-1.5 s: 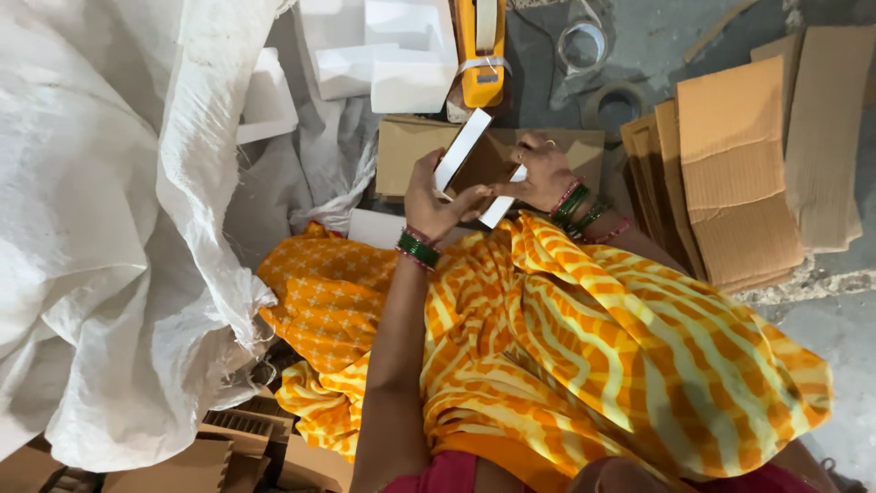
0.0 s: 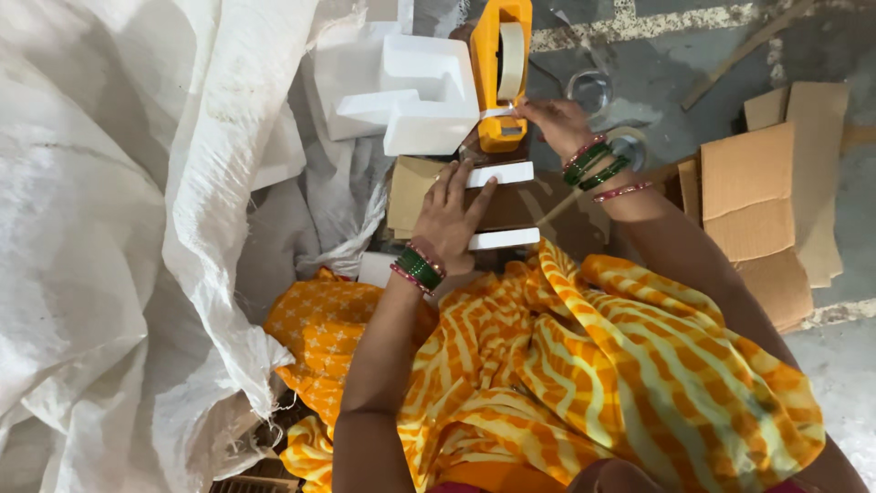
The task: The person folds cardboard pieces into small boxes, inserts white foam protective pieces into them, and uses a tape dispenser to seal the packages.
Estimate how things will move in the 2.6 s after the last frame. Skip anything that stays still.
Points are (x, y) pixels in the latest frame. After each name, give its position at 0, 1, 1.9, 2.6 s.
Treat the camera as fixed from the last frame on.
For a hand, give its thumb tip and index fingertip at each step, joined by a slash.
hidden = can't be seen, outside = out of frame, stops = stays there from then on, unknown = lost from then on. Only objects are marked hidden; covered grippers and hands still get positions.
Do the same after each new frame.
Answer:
cardboard-wrapped white foam piece: (502, 205) (505, 206) (500, 220) (525, 216)
left hand: (469, 250)/(494, 174) (466, 252)/(494, 177) (466, 261)/(484, 227) (488, 250)/(507, 220)
right hand: (524, 107)/(520, 110) (523, 185)/(523, 178) (513, 148)/(510, 148) (535, 150)/(532, 134)

